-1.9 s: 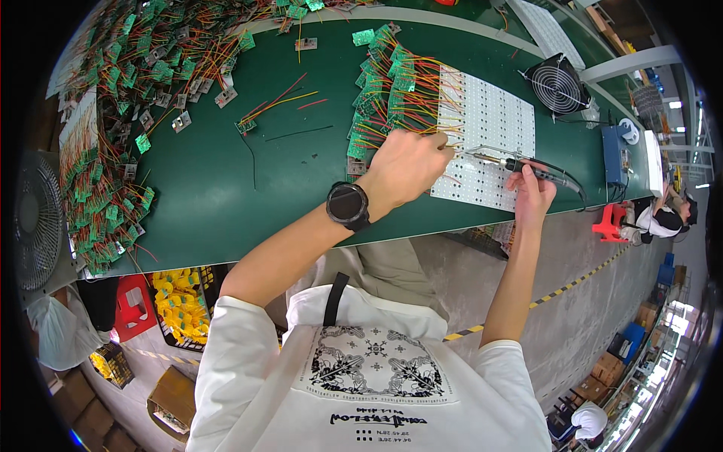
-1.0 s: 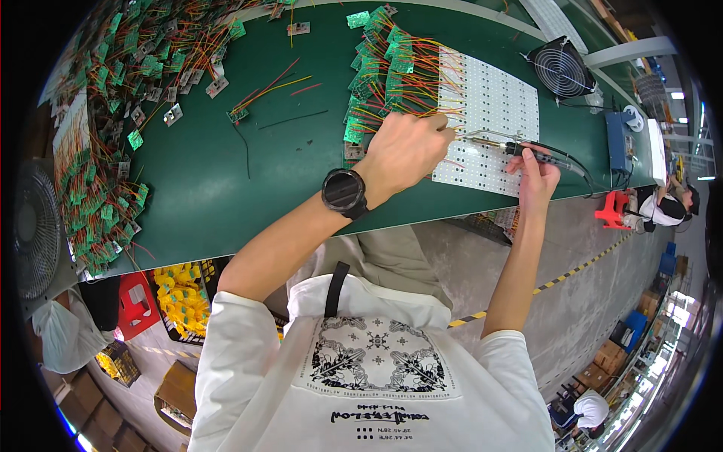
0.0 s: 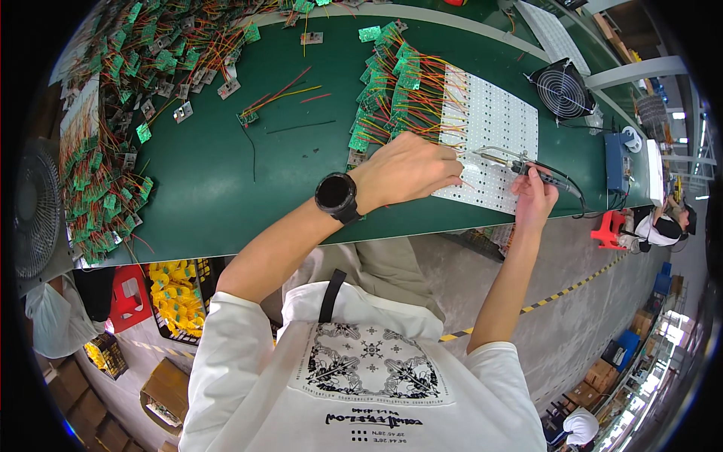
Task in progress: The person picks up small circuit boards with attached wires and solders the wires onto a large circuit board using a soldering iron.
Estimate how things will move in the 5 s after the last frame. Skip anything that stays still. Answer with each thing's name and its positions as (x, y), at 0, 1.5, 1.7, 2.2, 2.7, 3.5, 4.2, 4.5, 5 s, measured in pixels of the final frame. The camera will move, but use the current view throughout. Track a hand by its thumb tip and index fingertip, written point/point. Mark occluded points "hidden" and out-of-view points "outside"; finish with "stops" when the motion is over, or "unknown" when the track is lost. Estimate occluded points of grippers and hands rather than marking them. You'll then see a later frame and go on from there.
small wired circuit board: (247, 116) (247, 116) (247, 116) (247, 116) (234, 107) (266, 141) hidden hidden hidden
left hand: (455, 184)/(446, 174) (447, 165)/(443, 159) unknown

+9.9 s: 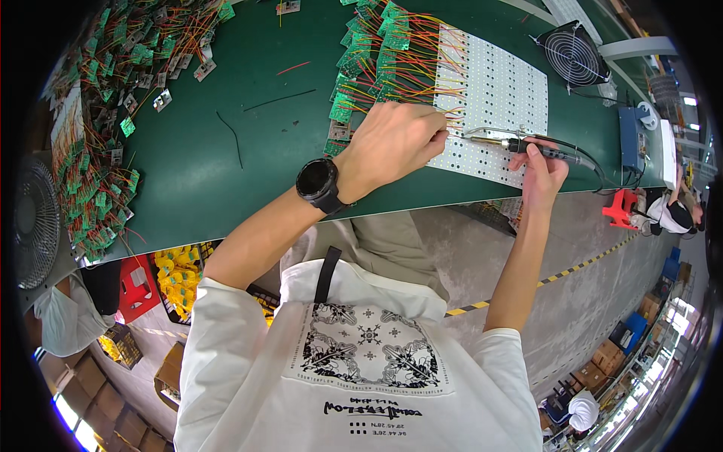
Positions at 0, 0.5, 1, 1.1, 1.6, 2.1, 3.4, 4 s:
small wired circuit board: (204, 70) (204, 70) (204, 70) (197, 72) (213, 150) hidden hidden hidden
left hand: (438, 135)/(434, 129) (452, 140)/(446, 125) (210, 63)/(182, 69) (210, 66)/(185, 68) (201, 137)/(213, 134) (406, 140)/(417, 126) (432, 142)/(431, 142) (432, 142)/(431, 141)

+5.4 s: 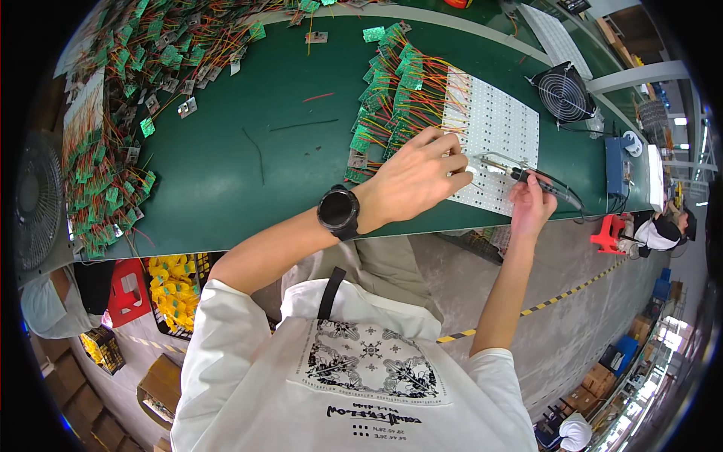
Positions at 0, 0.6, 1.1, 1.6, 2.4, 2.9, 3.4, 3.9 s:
soldering iron: (524, 176) (516, 186) (514, 187) (515, 186) (514, 187) (513, 187) (519, 181) (519, 163)
left hand: (454, 184)/(457, 178) (444, 177)/(444, 171) (443, 175)/(444, 170) unknown
right hand: (533, 177)/(530, 172) (524, 188)/(524, 178) (522, 188)/(522, 178) (522, 187)/(522, 177) (522, 187)/(522, 178) (522, 187)/(522, 177) (530, 180)/(526, 173) (531, 160)/(525, 157)

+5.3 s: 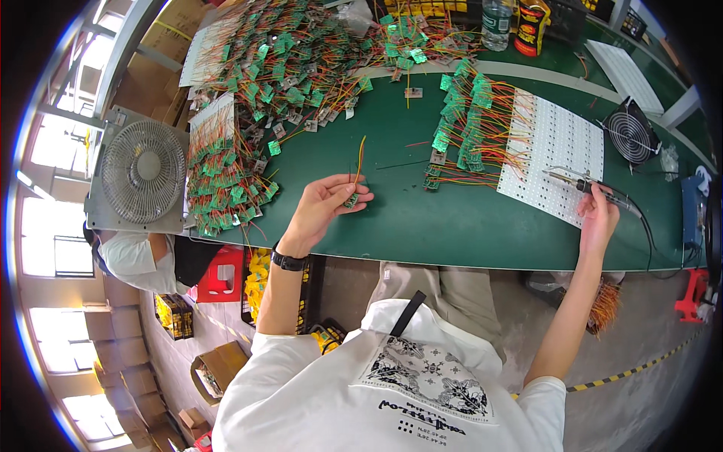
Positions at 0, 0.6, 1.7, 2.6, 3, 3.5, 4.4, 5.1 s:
soldering iron: (587, 186) (587, 188) (578, 192) (575, 193) stops
left hand: (351, 184)/(360, 178) (469, 180)/(473, 175) (512, 189)/(515, 180) (512, 187)/(514, 181) (510, 184)/(508, 178) (511, 183)/(509, 179) (516, 188)/(515, 182) (513, 194)/(510, 190)
right hand: (597, 186)/(593, 182) (596, 188)/(593, 184) (585, 193)/(582, 188) stops

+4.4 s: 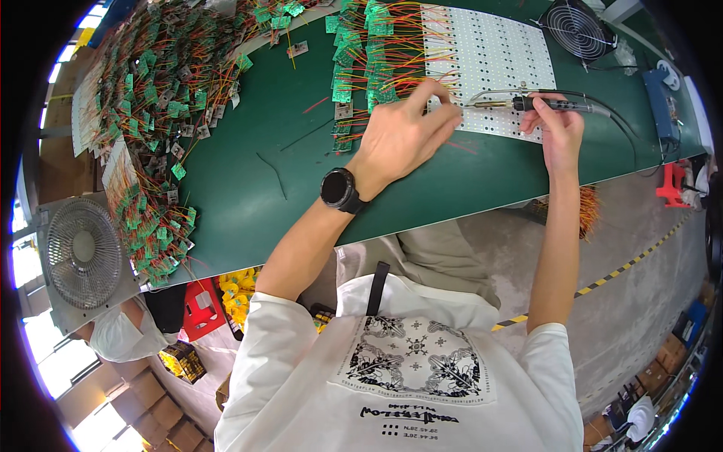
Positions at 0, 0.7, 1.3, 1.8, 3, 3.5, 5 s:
soldering iron: (526, 103) (524, 107) (522, 108) (522, 109) (526, 104) (529, 103) (562, 98)
small wired circuit board: (179, 171) (179, 171) (179, 171) (179, 171) (179, 176) (232, 214) (423, 184)
left hand: (450, 116)/(447, 109) (448, 125)/(444, 121) (445, 122)/(442, 117) (444, 122)/(441, 117) (184, 172)/(174, 165) (220, 204)/(219, 200) (456, 140)/(463, 143)
right hand: (537, 101)/(532, 95) (535, 103)/(530, 99) (532, 105)/(526, 100) (533, 105)/(527, 101) (535, 101)/(530, 97) (536, 100)/(531, 96) (575, 97)/(569, 92)

